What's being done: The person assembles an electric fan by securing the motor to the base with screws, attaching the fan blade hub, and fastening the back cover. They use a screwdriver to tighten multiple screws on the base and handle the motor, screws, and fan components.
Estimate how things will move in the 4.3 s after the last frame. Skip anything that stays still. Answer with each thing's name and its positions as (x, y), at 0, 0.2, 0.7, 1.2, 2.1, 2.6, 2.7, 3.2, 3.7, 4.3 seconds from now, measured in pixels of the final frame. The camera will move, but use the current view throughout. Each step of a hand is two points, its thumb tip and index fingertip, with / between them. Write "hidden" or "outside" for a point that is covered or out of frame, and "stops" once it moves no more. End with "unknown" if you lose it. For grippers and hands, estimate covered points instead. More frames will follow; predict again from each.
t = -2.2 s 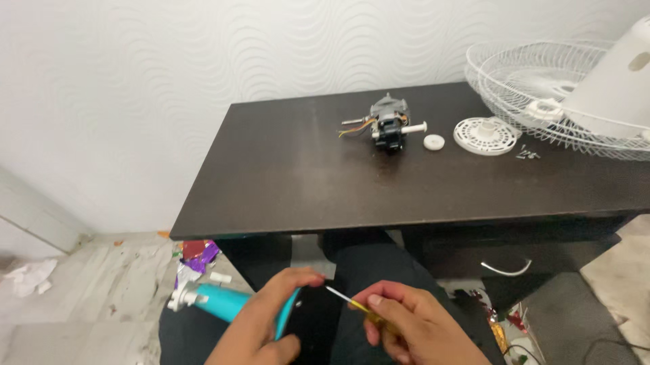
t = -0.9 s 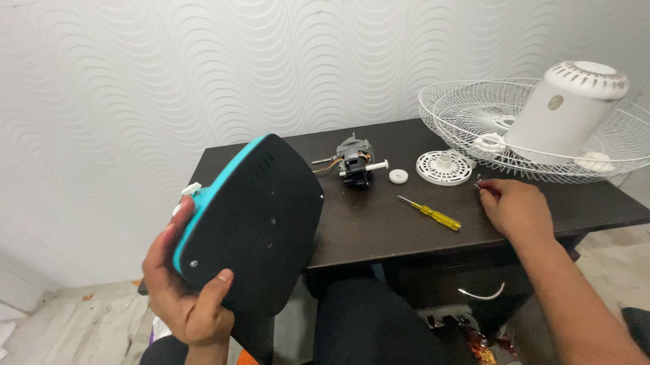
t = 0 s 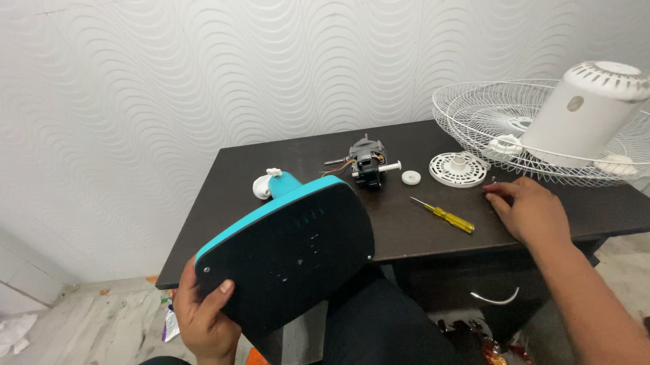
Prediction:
teal fan base with black bottom plate: (286, 253) (271, 271) (272, 332) (308, 346) (300, 337) (301, 327) stops
small silver screw: hidden hidden (487, 195) (497, 199) (345, 303) outside stops
left hand: (226, 278)/(217, 247) (176, 305)/(167, 268) (163, 338)/(164, 301) (249, 305)/(256, 282) (255, 305)/(252, 276) stops
right hand: (489, 198)/(491, 190) (491, 196)/(493, 190) (493, 195)/(498, 193) (498, 199)/(507, 198) (356, 313)/(355, 305) outside outside outside outside outside

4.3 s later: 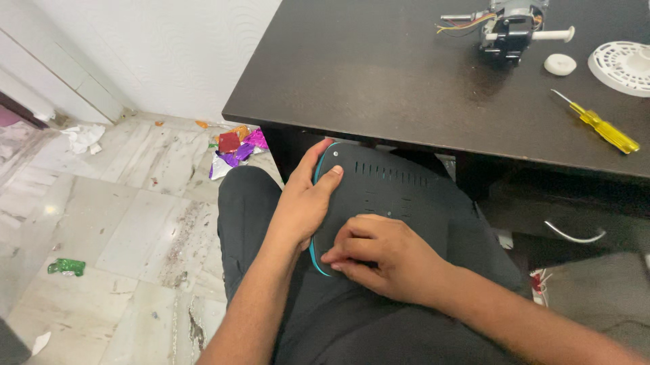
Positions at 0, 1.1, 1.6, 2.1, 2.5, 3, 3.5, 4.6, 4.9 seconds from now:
teal fan base with black bottom plate: (381, 206) (386, 212) (287, 227) outside outside (393, 3) outside outside (396, 1)
yellow screwdriver: (600, 125) (600, 125) (600, 125) (600, 125) (605, 89) (446, 78) (431, 84) (416, 96) (415, 94)
small silver screw: (326, 263) hidden hidden (242, 139) (379, 62) (373, 88) (371, 78) (376, 79) (376, 85)
left hand: (338, 167)/(335, 141) (341, 171)/(341, 160) (231, 190)/(222, 169) outside outside outside (373, 16)/outside (379, 35)/(367, 36) (381, 36)/(369, 39)
right hand: (332, 273)/(333, 264) (330, 279)/(352, 268) (570, 155)/(566, 162) (613, 102)/(638, 86) (607, 94)/(611, 88) (434, 79)/(436, 66) (423, 86)/(422, 75) (412, 106)/(413, 89) (412, 102)/(417, 93)

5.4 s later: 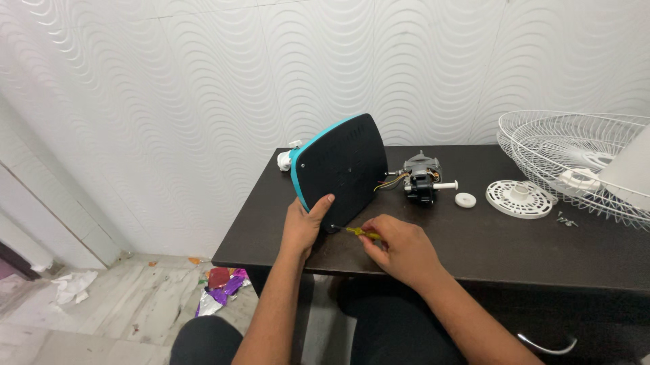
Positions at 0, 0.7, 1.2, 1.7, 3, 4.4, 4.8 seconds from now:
yellow screwdriver: (363, 233) (363, 228) (368, 229) (368, 231) (364, 231) (347, 234) (348, 244)
right hand: (361, 241)/(366, 231) (367, 237)/(368, 225) (368, 234)/(373, 223) (368, 238)/(373, 224) (366, 237)/(372, 228) (347, 232)/(351, 233) (349, 237)/(344, 250)

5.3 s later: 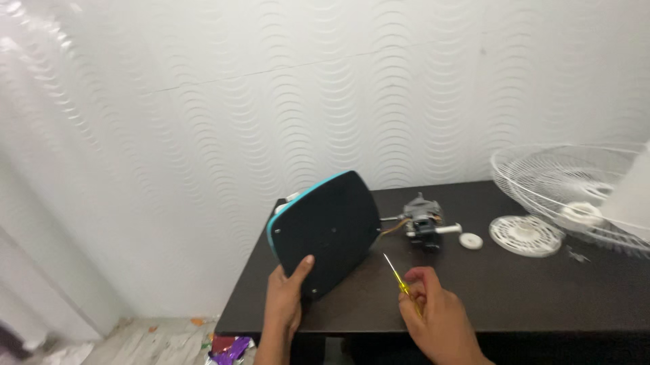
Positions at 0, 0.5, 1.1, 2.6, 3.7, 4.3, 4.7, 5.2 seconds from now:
teal fan base with black bottom plate: (325, 232) (319, 237) (319, 238) (305, 239) (318, 230) (330, 211) stops
yellow screwdriver: (405, 288) (483, 280) stops
small silver screw: (314, 291) (295, 245) stops
left hand: (309, 258)/(308, 255) (292, 256)/(293, 256) (292, 252)/(288, 257) (253, 263)/(248, 262) (288, 265)/(262, 253) (300, 241)/(272, 234) (303, 245)/(278, 236) (302, 249)/(279, 239)
right hand: (407, 296)/(408, 278) (485, 274)/(493, 264) (575, 273)/(579, 261) (608, 274)/(609, 269) (575, 273)/(579, 265) (401, 247)/(431, 206) (407, 241)/(443, 220) (420, 230)/(453, 224)

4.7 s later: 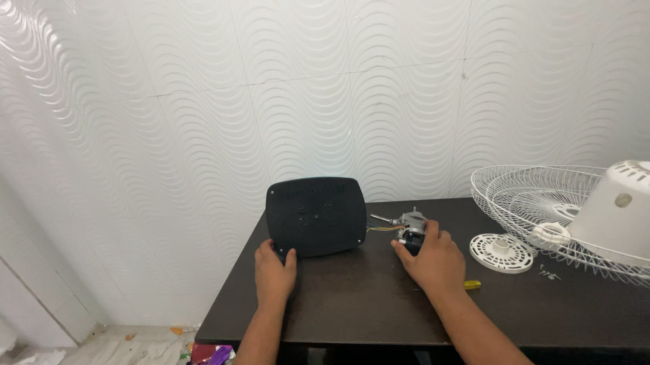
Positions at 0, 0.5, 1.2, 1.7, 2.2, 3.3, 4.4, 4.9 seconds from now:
metal fan motor with wires: (412, 230) (419, 233) (396, 233) (358, 293) (357, 292) (362, 291) (359, 292) (355, 290)
small white plastic disc: (455, 254) (455, 254) (455, 254) (455, 254) (455, 254) (456, 256) (468, 262) (409, 253)
left hand: (292, 250)/(267, 241) (291, 254)/(268, 244) (308, 248)/(285, 237) (351, 286)/(340, 261) (345, 279)/(343, 267) (340, 270)/(345, 265) (342, 274)/(343, 268) (339, 274)/(339, 269)
right hand: (394, 246)/(429, 225) (407, 235)/(439, 229) (429, 236)/(431, 217) (386, 258)/(368, 251) (383, 266)/(382, 248) (456, 268)/(453, 262) (473, 259)/(469, 245) (407, 268)/(412, 239)

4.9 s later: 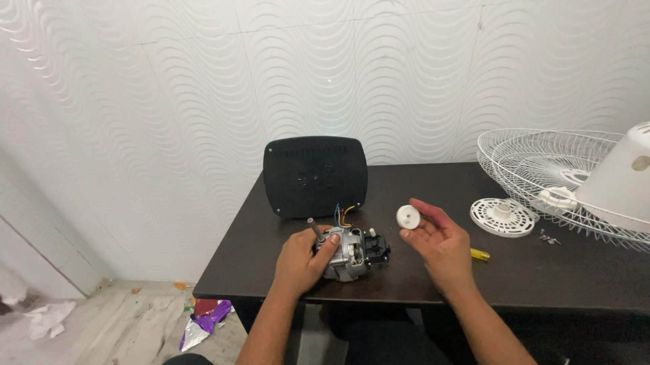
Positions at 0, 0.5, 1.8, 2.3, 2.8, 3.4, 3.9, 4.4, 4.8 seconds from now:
small white plastic disc: (408, 217) (373, 242) (372, 246) stops
right hand: (405, 231)/(412, 202) (370, 257)/(372, 228) (364, 259)/(379, 237) (368, 258)/(380, 239) (372, 259)/(377, 235) (367, 259)/(384, 243) (369, 263)/(374, 237) (365, 266)/(367, 236) (369, 266)/(368, 236)

